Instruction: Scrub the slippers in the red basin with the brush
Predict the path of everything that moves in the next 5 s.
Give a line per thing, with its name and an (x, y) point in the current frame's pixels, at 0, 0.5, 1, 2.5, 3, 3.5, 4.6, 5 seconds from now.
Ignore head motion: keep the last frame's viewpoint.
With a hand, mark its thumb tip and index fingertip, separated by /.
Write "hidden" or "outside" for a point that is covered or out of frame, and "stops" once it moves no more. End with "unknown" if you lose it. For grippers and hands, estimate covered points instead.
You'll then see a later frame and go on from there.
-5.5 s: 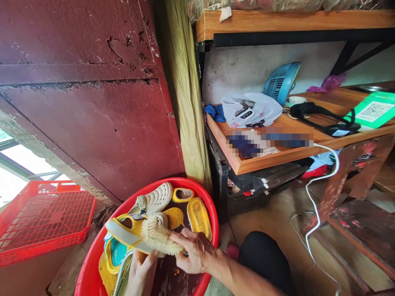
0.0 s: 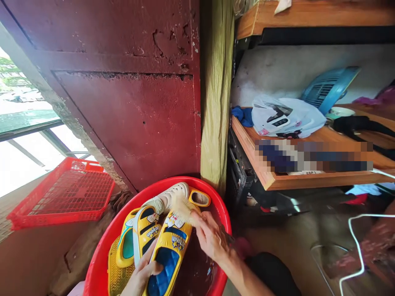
scrub brush with blue handle: (184, 210) (173, 225) (177, 238) (149, 269) (168, 231) (181, 224) (199, 217) (201, 200)
yellow cartoon slipper with blue insole: (169, 251) (164, 239) (160, 229) (167, 230) (150, 247) (144, 233) (164, 247) (164, 247)
white clog with green insole: (167, 269) (167, 269) (167, 269) (167, 269) (167, 269) (167, 269) (185, 261) (187, 269)
right hand: (198, 229)/(189, 215) (190, 253)/(182, 233) (184, 250)/(175, 233) (176, 269)/(166, 259) (190, 248)/(180, 234) (198, 243)/(190, 228) (213, 235)/(206, 223) (212, 221)/(207, 209)

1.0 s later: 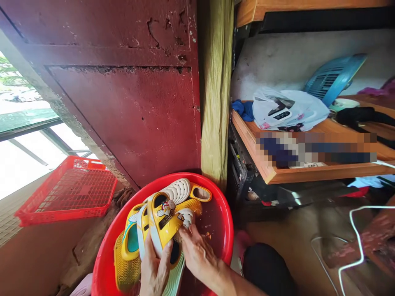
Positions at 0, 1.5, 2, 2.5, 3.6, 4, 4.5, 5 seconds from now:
scrub brush with blue handle: (180, 232) (154, 262) (171, 225) (183, 219) (201, 211) (203, 195) (208, 193) (207, 191)
yellow cartoon slipper with blue insole: (163, 224) (170, 225) (154, 242) (147, 228) (169, 239) stops
yellow clog with teal insole: (190, 206) (190, 206) (190, 206) (190, 206) (190, 206) (190, 206) (210, 214) (209, 208)
white clog with green insole: (177, 261) (177, 261) (177, 261) (177, 261) (189, 253) (191, 261) stops
left hand: (173, 242)/(154, 228) (162, 261)/(163, 262) (166, 262)/(164, 274) (142, 237)/(142, 252) (199, 274)/(199, 243) (194, 254)/(195, 253) (211, 222)/(208, 208) (212, 217)/(209, 209)
right hand: (187, 243)/(178, 228) (180, 261)/(169, 252) (193, 241)/(183, 229) (201, 237)/(193, 223) (215, 229)/(208, 218) (214, 216)/(209, 204) (218, 211)/(214, 198) (218, 209)/(213, 196)

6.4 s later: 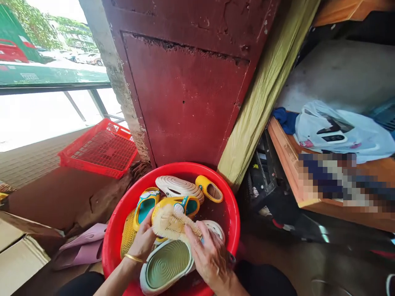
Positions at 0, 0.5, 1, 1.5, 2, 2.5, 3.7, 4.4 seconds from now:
scrub brush with blue handle: (173, 224) (180, 215) (208, 209) (207, 194) (208, 191) (217, 191) (200, 196) (180, 218)
yellow clog with teal insole: (175, 207) (180, 216) (178, 221) (175, 207) (177, 212) hidden (180, 216) (177, 206)
left hand: (171, 224)/(166, 208) (175, 229)/(175, 216) (169, 227)/(167, 222) (155, 216)/(157, 210) (162, 226)/(163, 217) unknown
right hand: (196, 240)/(184, 226) (206, 228)/(196, 214) (215, 225)/(209, 214) (210, 219)/(214, 201) (214, 216)/(208, 198) (222, 211)/(221, 195) (212, 223)/(206, 205) (201, 235)/(189, 220)

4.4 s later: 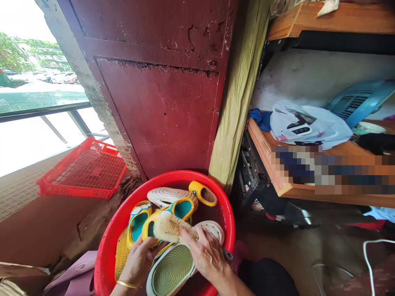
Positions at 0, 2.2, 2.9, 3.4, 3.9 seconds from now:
scrub brush with blue handle: (173, 228) (172, 230) (196, 216) (195, 217) (222, 207)
yellow clog with teal insole: (169, 216) (167, 216) (174, 224) (168, 220) (145, 221)
left hand: (157, 238)/(151, 234) (156, 231)/(152, 230) (164, 232)/(164, 227) (154, 230)/(154, 226) (146, 236)/(128, 227)
right hand: (196, 241)/(183, 227) (195, 245)/(182, 232) (202, 224)/(198, 227) (200, 219)/(200, 228) (215, 214)/(218, 205)

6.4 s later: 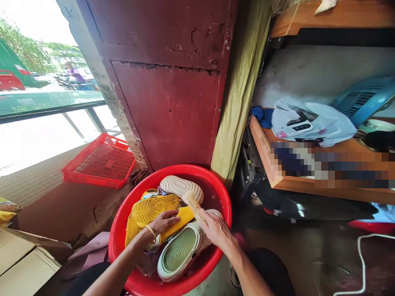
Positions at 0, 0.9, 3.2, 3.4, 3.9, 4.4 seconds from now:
scrub brush with blue handle: (195, 206) (165, 216) (162, 214) (189, 189) (198, 184) (195, 190)
yellow slipper with green dinosaur: (178, 222) (167, 214) (167, 209) (167, 212) (172, 206) (175, 213)
left hand: (182, 218)/(181, 216) (149, 207)/(169, 201) (164, 211)/(170, 208) (166, 210)/(170, 208) (179, 221)/(179, 229) (181, 230)/(188, 235)
right hand: (203, 222)/(197, 209) (188, 235)/(172, 221) (184, 229)/(169, 220) (203, 207)/(194, 195) (203, 206)/(197, 195) (206, 208)/(195, 197)

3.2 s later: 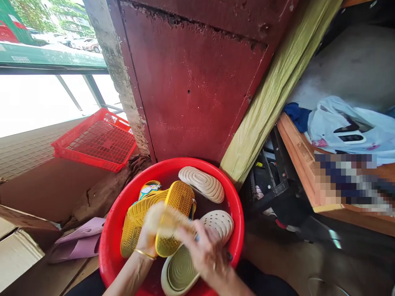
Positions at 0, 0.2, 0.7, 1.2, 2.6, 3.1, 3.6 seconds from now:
scrub brush with blue handle: (167, 220) (199, 192) (210, 187) (207, 194) (216, 204) (166, 230) (193, 202)
yellow slipper with green dinosaur: (175, 215) (175, 221) (180, 212) (182, 219) (188, 216) (175, 240) (178, 248)
left hand: (169, 216)/(177, 212) (172, 215)/(176, 212) (186, 231)/(185, 239) (186, 240)/(193, 245) unknown
right hand: (192, 241)/(175, 230) (214, 215)/(205, 200) (215, 215)/(209, 200) (217, 217)/(206, 202) (203, 226)/(211, 209) (196, 241)/(183, 228) (205, 226)/(197, 213)

